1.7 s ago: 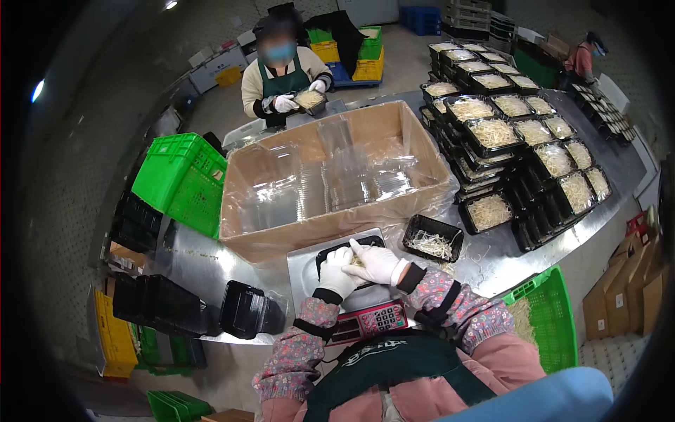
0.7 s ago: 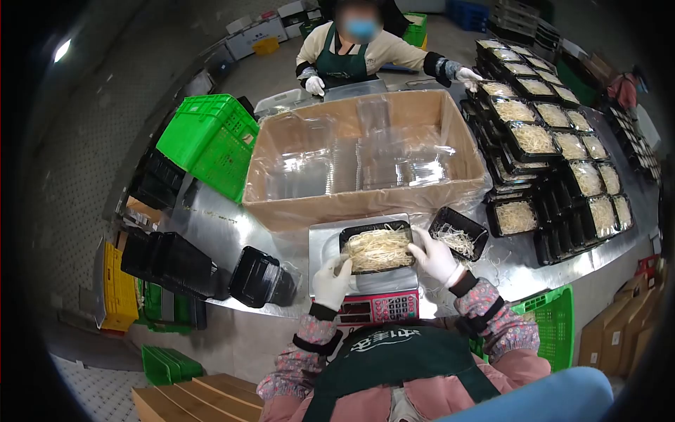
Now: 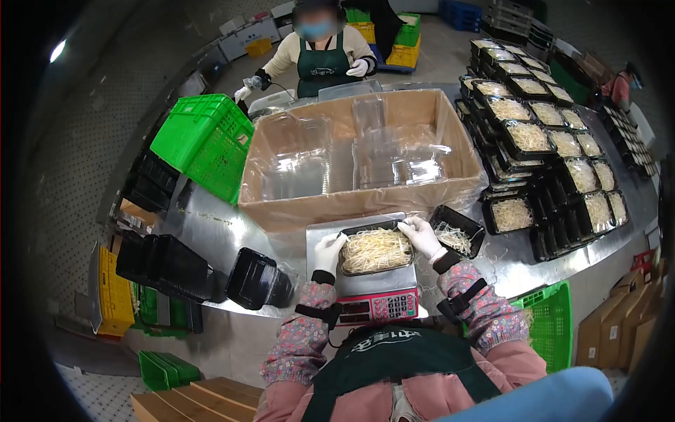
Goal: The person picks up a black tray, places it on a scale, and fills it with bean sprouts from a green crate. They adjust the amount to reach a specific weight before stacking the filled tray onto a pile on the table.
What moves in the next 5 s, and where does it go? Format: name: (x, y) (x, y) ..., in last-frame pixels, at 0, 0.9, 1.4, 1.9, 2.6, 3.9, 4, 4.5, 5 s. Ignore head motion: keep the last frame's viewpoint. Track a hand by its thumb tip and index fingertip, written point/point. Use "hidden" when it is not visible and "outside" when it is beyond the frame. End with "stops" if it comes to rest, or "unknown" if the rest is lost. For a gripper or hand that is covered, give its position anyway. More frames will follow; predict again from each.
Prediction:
black tray of bean sprouts: (376, 249) (367, 240) (416, 270) (519, 208) stops
clear plastic lid: (376, 248) (367, 239) (416, 269) (520, 206) stops
black plastic tray: (251, 279) (251, 279) (251, 279) (251, 279) (246, 276) (398, 243) stops
left hand: (343, 238)/(340, 236) (366, 258)/(379, 266) (382, 267)/(377, 267) (436, 290)/(443, 269) (254, 284)/(250, 283) (506, 326)/(517, 315) (511, 328)/(520, 320) (510, 325)/(518, 323) (509, 328)/(519, 327)
right hand: (399, 226)/(403, 226) (335, 236)/(339, 211) (430, 256)/(428, 250) (527, 217)/(528, 220) (517, 236)/(516, 231) (540, 369)/(547, 372) (534, 351)/(543, 352) (498, 318)/(521, 313) (516, 324)/(524, 319)

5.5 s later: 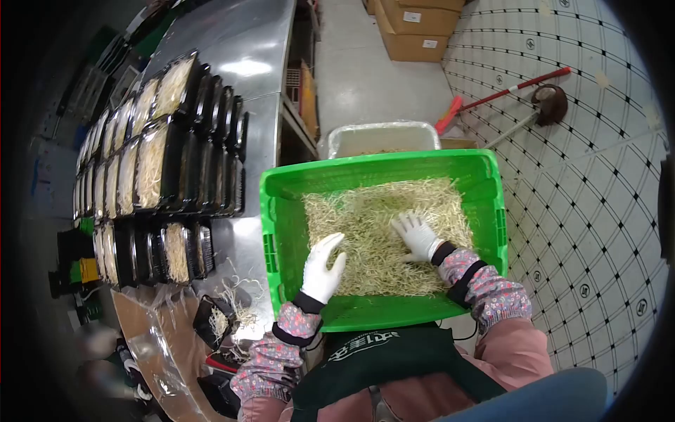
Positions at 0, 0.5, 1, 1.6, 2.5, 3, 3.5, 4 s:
left hand: (343, 257)/(342, 238) (391, 220)/(380, 200) (397, 262)/(404, 235) (399, 296)/(401, 248) (394, 260)/(382, 238) (387, 240)/(384, 246) (314, 265)/(309, 250) (220, 416)/outside
right hand: (404, 257)/(394, 221) (417, 215)/(413, 206) (430, 254)/(425, 238) (442, 285)/(425, 247) (427, 207)/(441, 194) (410, 280)/(397, 233) (413, 282)/(388, 245) (394, 246)/(384, 232)

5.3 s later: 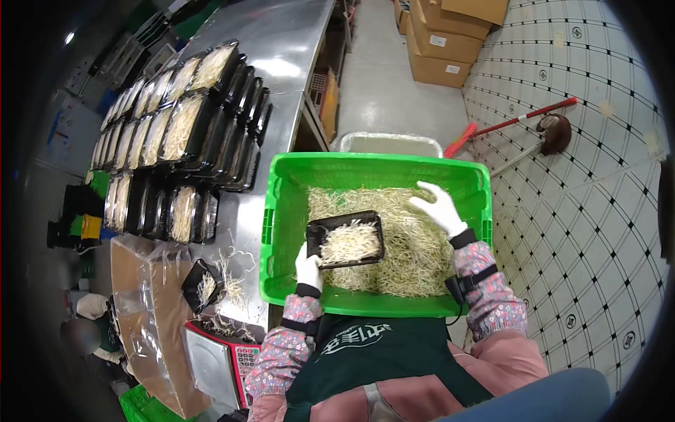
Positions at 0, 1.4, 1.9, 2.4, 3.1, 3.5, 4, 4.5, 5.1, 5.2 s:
black plastic tray: (346, 239) (245, 304) (195, 378) (188, 386) (192, 375) (194, 374) (190, 380) (195, 372) stops
left hand: (319, 262)/(317, 238) (241, 311)/(232, 297) (194, 388)/(191, 382) (196, 384)/(185, 380) (197, 369)/(191, 366) (201, 367)/(189, 364) (197, 415)/(190, 414) (201, 380)/(190, 377) (201, 370)/(182, 365) (199, 368)/(184, 363)
right hand: (409, 208)/(416, 188) (249, 308)/(239, 305) (202, 379)/(194, 380) (189, 380)/(169, 375) (196, 385)/(181, 368) (186, 382)/(181, 365) (157, 345)/(153, 334) (197, 383)/(188, 378) (174, 348)/(176, 344) (182, 347)/(184, 342)

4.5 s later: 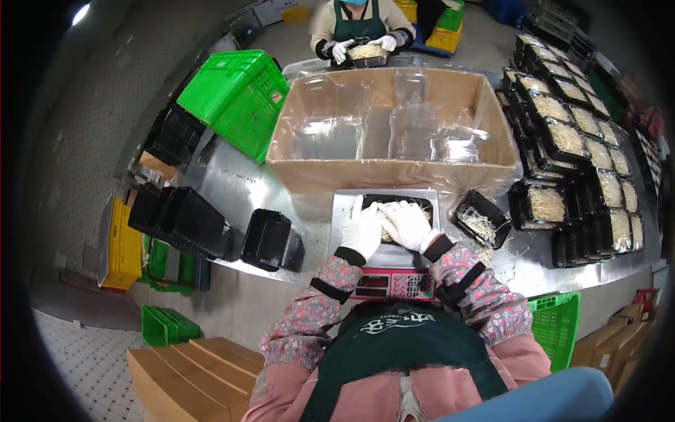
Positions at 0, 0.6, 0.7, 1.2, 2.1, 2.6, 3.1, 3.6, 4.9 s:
black plastic tray: (395, 220) (398, 223) (398, 222) (400, 220) (396, 221) (409, 224) (397, 223) stops
handful of bean sprouts: hidden hidden hidden hidden (513, 325) (545, 270) (403, 214) hidden hidden
left hand: (377, 223)/(375, 204) (412, 239)/(411, 207) (415, 238)/(413, 210) (406, 236)/(410, 207) (401, 233)/(408, 206) (410, 224)/(405, 194) (328, 228)/(330, 214) (399, 227)/(400, 200) (345, 237)/(339, 220)
right hand: (383, 224)/(381, 207) (423, 189)/(419, 186) (423, 200)/(419, 195) (578, 298)/(580, 294) (508, 323)/(510, 327) (542, 269)/(537, 268) (410, 220)/(407, 204) (420, 219)/(430, 191) (499, 112)/(499, 105)

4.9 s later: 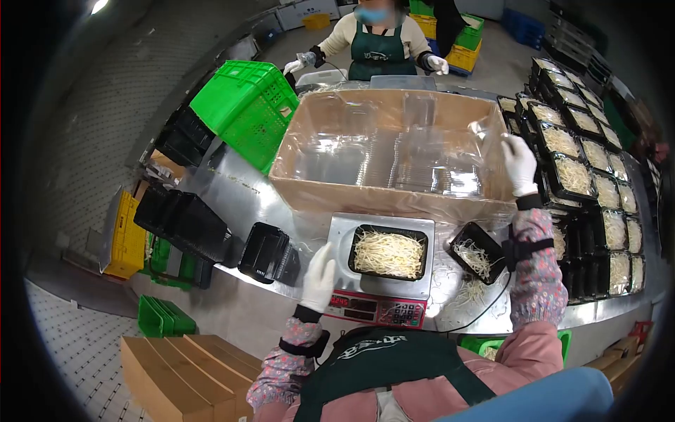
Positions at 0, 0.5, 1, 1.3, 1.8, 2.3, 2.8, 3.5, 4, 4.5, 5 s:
black plastic tray: (388, 253) (390, 254) (387, 254) (392, 254) (392, 257) (425, 280) (556, 239) stops
clear plastic lid: (489, 135) (482, 218) (387, 251) (392, 253) (392, 256) (425, 279) (557, 238) stops
black tray with a few sprouts: (478, 252) (478, 252) (478, 252) (478, 252) (478, 252) (478, 252) (478, 252) (478, 255) (410, 236) (401, 253) (401, 253)
left hand: (334, 263)/(330, 246) (368, 251)/(363, 231) (345, 238)/(346, 231) (364, 233)/(364, 227) (360, 258)/(358, 252) (389, 279)/(384, 271) (457, 262)/(459, 250) (459, 244)/(459, 233) (375, 246)/(384, 226) (350, 245)/(349, 227) (462, 351)/(484, 339)
right hand: (505, 147)/(505, 139) (492, 229)/(501, 199) (410, 249)/(419, 231) (424, 239)/(429, 240) (423, 264)/(429, 264) (457, 291)/(465, 279) (563, 252)/(563, 256) (547, 234)/(561, 222) (572, 250)/(581, 242) (499, 303)/(512, 293) (472, 401)/(484, 392)

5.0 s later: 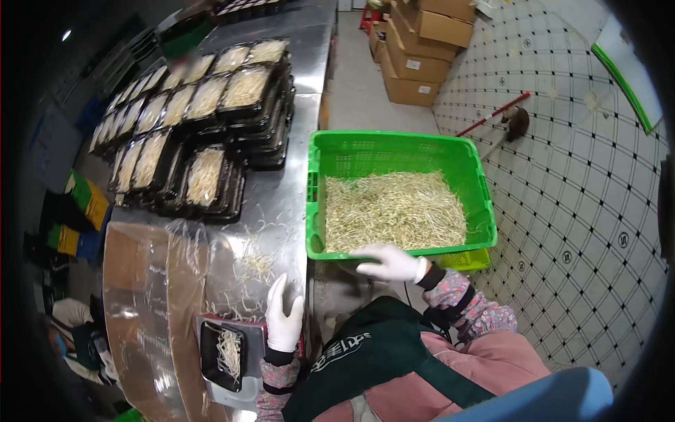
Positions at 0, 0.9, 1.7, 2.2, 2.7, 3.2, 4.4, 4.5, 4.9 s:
left hand: (299, 300)/(284, 277) (414, 214)/(408, 194) (389, 207)/(377, 194) (377, 220)/(378, 221) (358, 204)/(357, 198) (350, 202)/(350, 194) (379, 231)/(357, 209) (391, 240)/(374, 214) (399, 253)/(390, 218)
right hand: (364, 269)/(357, 252) (418, 206)/(423, 196) (390, 192)/(391, 184) (396, 197)/(387, 196) (338, 205)/(340, 204) (349, 202)/(354, 197) (396, 203)/(394, 191) (403, 224)/(395, 210) (433, 233)/(413, 221)

